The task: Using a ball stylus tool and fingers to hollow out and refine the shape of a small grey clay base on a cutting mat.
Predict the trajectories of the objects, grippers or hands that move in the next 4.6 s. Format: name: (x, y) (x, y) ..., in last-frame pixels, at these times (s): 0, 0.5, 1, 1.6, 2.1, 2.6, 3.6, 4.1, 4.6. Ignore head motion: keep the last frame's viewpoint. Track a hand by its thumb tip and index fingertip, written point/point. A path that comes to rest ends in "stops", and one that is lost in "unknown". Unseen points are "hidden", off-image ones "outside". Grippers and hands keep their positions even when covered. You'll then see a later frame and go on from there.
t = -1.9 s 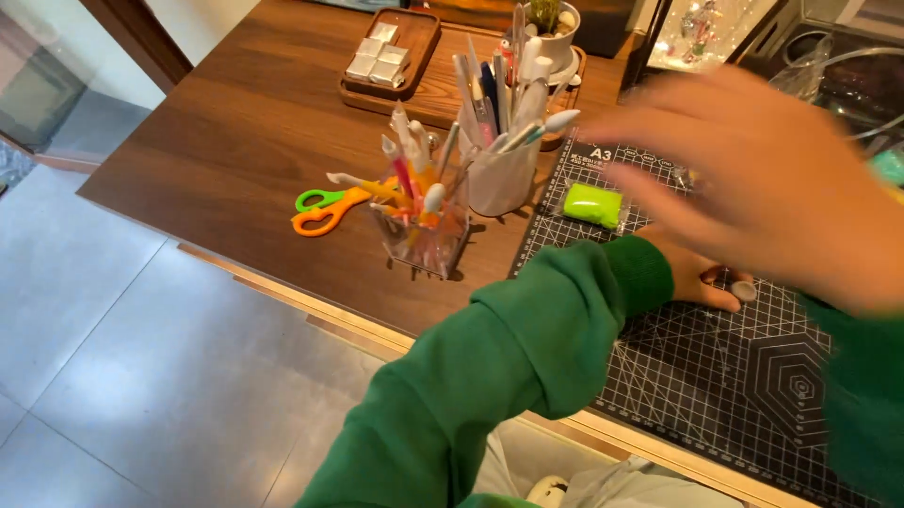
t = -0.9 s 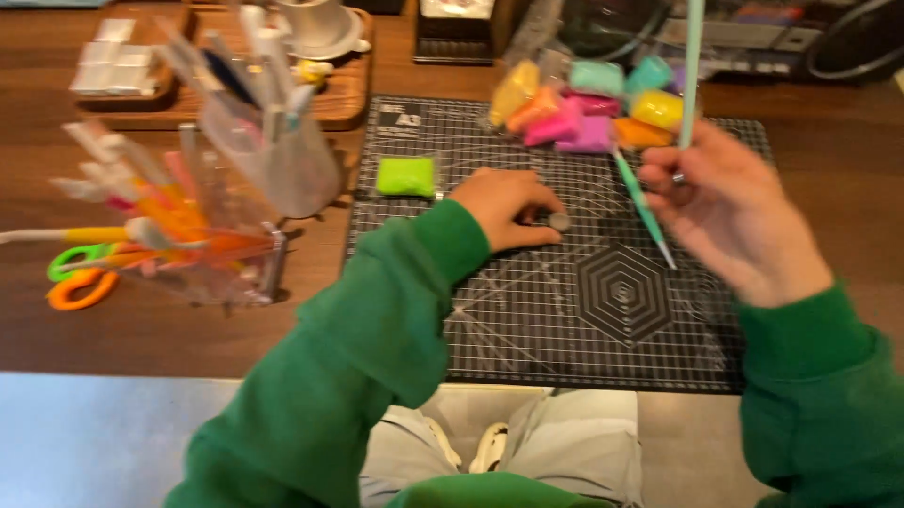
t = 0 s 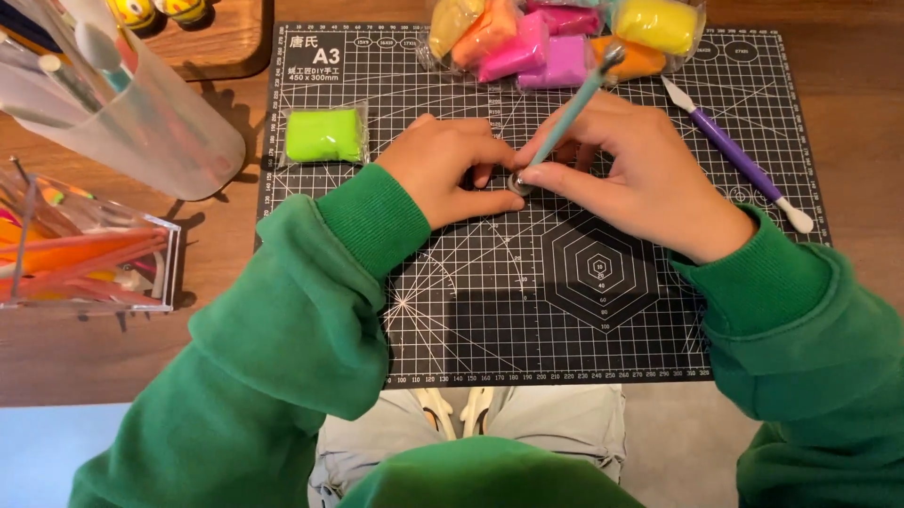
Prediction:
teal ball stylus with metal ends: (568, 117) (592, 122) (574, 120) (572, 124) (574, 125) (603, 125) (575, 133) stops
left hand: (522, 205)/(519, 174) (522, 204)/(524, 174) (523, 205)/(523, 174) (502, 208)/(521, 169) (517, 198)/(528, 166) (525, 214)/(513, 180) stops
right hand: (530, 174)/(517, 162) (550, 139)/(533, 128) (547, 130)/(538, 152) (554, 127)/(545, 153) (553, 126)/(543, 149) (606, 103)/(573, 120) (554, 133)/(541, 156) (561, 132)/(547, 154) (556, 142)/(547, 154)

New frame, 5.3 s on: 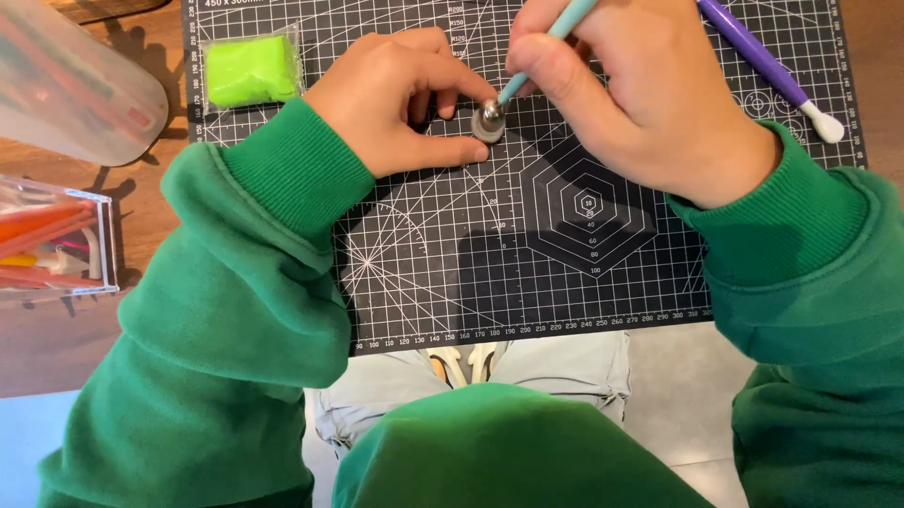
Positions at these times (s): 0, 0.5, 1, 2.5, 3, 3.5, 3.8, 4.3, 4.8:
teal ball stylus with metal ends: (555, 31) (544, 39) (545, 40) (524, 47) (540, 47) (557, 45) (570, 44) (574, 49) (555, 52)
right hand: (518, 44)/(518, 74) (517, 47)/(512, 69) (516, 59)/(510, 75) (496, 73)/(484, 72) (509, 72)/(503, 67) (523, 65)/(518, 67) (537, 65)/(529, 69) (541, 69)/(529, 70) (525, 74)/(502, 49)

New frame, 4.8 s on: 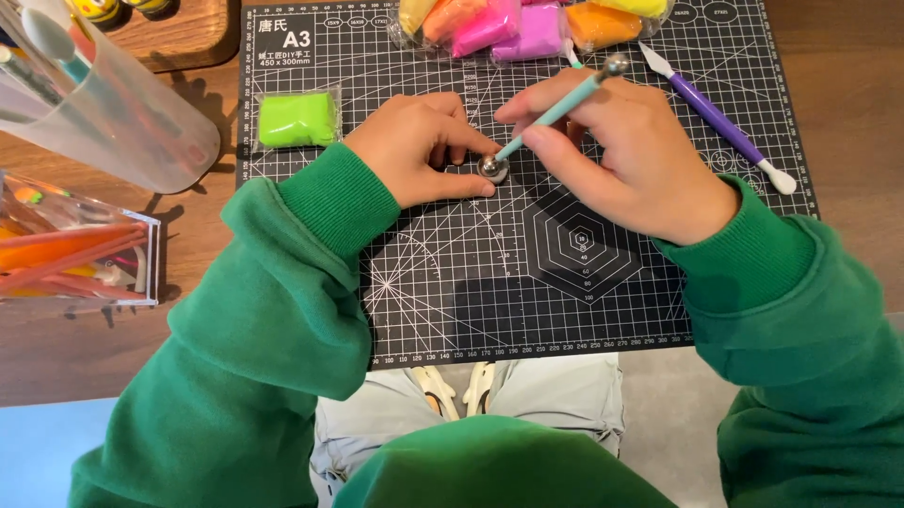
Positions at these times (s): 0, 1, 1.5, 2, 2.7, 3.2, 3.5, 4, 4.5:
teal ball stylus with metal ends: (554, 114) (605, 66) (546, 97) (548, 94) (524, 95) (546, 103) (537, 99) (529, 93) (527, 92)
lime green clay packet: (297, 120) (297, 120) (276, 115) (287, 119) stops
left hand: (490, 192)/(500, 154) (487, 178)/(497, 133) (449, 143)/(447, 119) (453, 120)/(427, 137) (499, 128)/(514, 121) (515, 133)/(523, 124) (506, 130)/(517, 122) (491, 126)/(502, 100) (442, 126)/(484, 113)
right hand: (531, 130)/(511, 110) (617, 32)/(603, 49) (526, 104)/(518, 110) (525, 101)/(518, 106) (506, 106)/(493, 79) (527, 101)/(530, 110) (511, 103)/(516, 107) (529, 79)/(505, 68) (531, 100)/(503, 87)

